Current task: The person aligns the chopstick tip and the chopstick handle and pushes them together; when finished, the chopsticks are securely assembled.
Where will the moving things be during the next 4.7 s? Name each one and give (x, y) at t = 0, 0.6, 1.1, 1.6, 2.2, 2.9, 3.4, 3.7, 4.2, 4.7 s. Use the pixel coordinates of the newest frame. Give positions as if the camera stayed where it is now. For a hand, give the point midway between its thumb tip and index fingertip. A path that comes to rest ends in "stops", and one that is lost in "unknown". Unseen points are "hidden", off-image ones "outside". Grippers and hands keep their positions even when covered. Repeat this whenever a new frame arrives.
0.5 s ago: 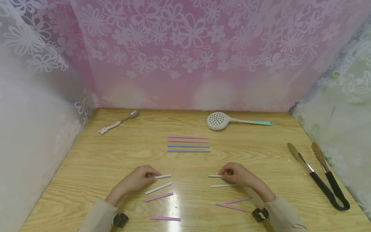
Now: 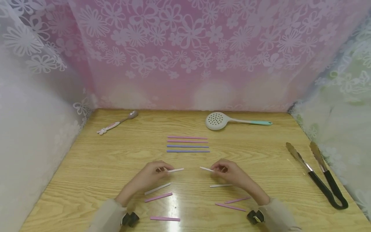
white chopstick handle: (172, 171) (179, 169) (178, 168) (178, 168) (179, 168) (182, 168) (182, 170) (181, 170) (179, 167) (178, 163)
white chopstick tip: (211, 170) (204, 170) (203, 169) (204, 168) (203, 167) (204, 168) (204, 170) (204, 171) (204, 168) (203, 164)
left hand: (175, 172) (182, 170) (181, 168) (182, 169) (184, 168) (186, 170) (186, 172) (186, 171) (183, 167) (178, 164)
right hand: (216, 172) (207, 171) (207, 170) (207, 169) (206, 169) (207, 170) (206, 172) (207, 172) (210, 169) (211, 165)

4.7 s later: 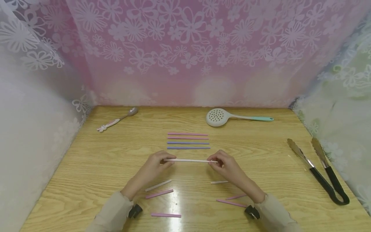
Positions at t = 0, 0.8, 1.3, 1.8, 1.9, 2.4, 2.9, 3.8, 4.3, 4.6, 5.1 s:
white chopstick tip: (203, 161) (201, 155) stops
white chopstick handle: (158, 186) (158, 186) (158, 186) (158, 186) (158, 186) (158, 186) (158, 186) (158, 186) (160, 184) (160, 184) (166, 176)
left hand: (179, 161) (177, 154) (176, 154) (176, 154) (175, 154) (175, 154) (172, 153) (167, 180) (167, 184) (167, 183) (173, 175)
right hand: (212, 162) (211, 156) (210, 154) (210, 154) (210, 154) (210, 153) (217, 150) (222, 176) (223, 181) (224, 181) (223, 177)

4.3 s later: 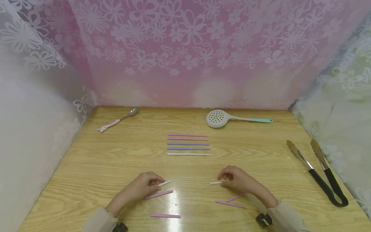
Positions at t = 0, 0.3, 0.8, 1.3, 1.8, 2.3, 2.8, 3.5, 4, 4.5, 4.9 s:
white chopstick handle: (160, 184) (161, 184) (166, 176) (176, 174) (180, 173) (180, 172) (182, 174) (183, 173) (181, 168) (178, 163) (178, 161)
white chopstick tip: (221, 183) (221, 182) (219, 178) (208, 174) (204, 173) (205, 171) (205, 173) (207, 172) (206, 168) (205, 164) (203, 162)
left hand: (167, 185) (167, 184) (173, 176) (183, 174) (186, 174) (187, 173) (187, 175) (188, 175) (185, 169) (177, 164) (175, 162)
right hand: (223, 182) (223, 182) (222, 178) (211, 174) (207, 174) (206, 172) (206, 175) (207, 175) (211, 169) (211, 166) (209, 163)

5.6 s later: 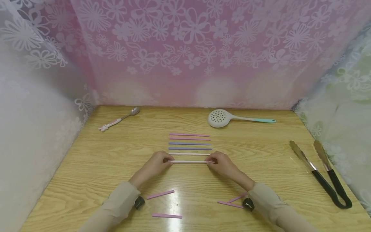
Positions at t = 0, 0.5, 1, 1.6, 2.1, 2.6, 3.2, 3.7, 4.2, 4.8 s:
left hand: (177, 162) (178, 161) (177, 160) (177, 160) (176, 160) (172, 165) (168, 183) (168, 189) stops
right hand: (211, 163) (211, 161) (212, 161) (212, 160) (212, 160) (220, 162) (235, 184) (241, 194) (242, 196) (241, 191)

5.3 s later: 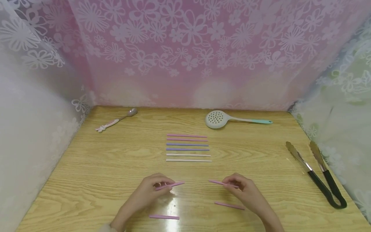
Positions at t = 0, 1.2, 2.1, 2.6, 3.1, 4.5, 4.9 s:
pink chopstick handle: (170, 186) (180, 187) (179, 187) (179, 178) (178, 170) (176, 166) (176, 167)
pink chopstick tip: (223, 184) (208, 188) (206, 187) (206, 178) (204, 171) (201, 167) (200, 167)
left hand: (177, 186) (186, 187) (187, 187) (183, 178) (174, 171) (173, 167) (173, 167)
right hand: (227, 184) (212, 190) (209, 189) (214, 179) (214, 173) (210, 166) (210, 167)

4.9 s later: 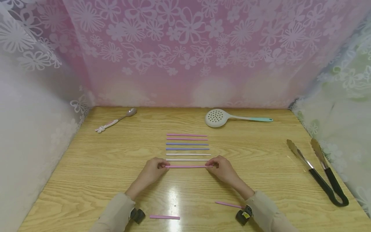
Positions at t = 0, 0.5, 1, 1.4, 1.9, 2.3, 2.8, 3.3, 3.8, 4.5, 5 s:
pink chopstick handle: (165, 217) (165, 217) (165, 217) (165, 217) (165, 217) (165, 216) (166, 212) (174, 196) (179, 192) (180, 190) (181, 188)
pink chopstick tip: (230, 205) (230, 205) (230, 205) (230, 205) (230, 205) (225, 206) (226, 204) (216, 196) (205, 195) (205, 191) (204, 190)
left hand: (173, 167) (172, 167) (170, 175) (170, 191) (173, 209) (173, 217) (174, 213) (182, 196) (187, 192) stops
right hand: (210, 167) (212, 166) (217, 176) (224, 191) (227, 201) (229, 204) (228, 202) (217, 192) (208, 192) (206, 191) (206, 190)

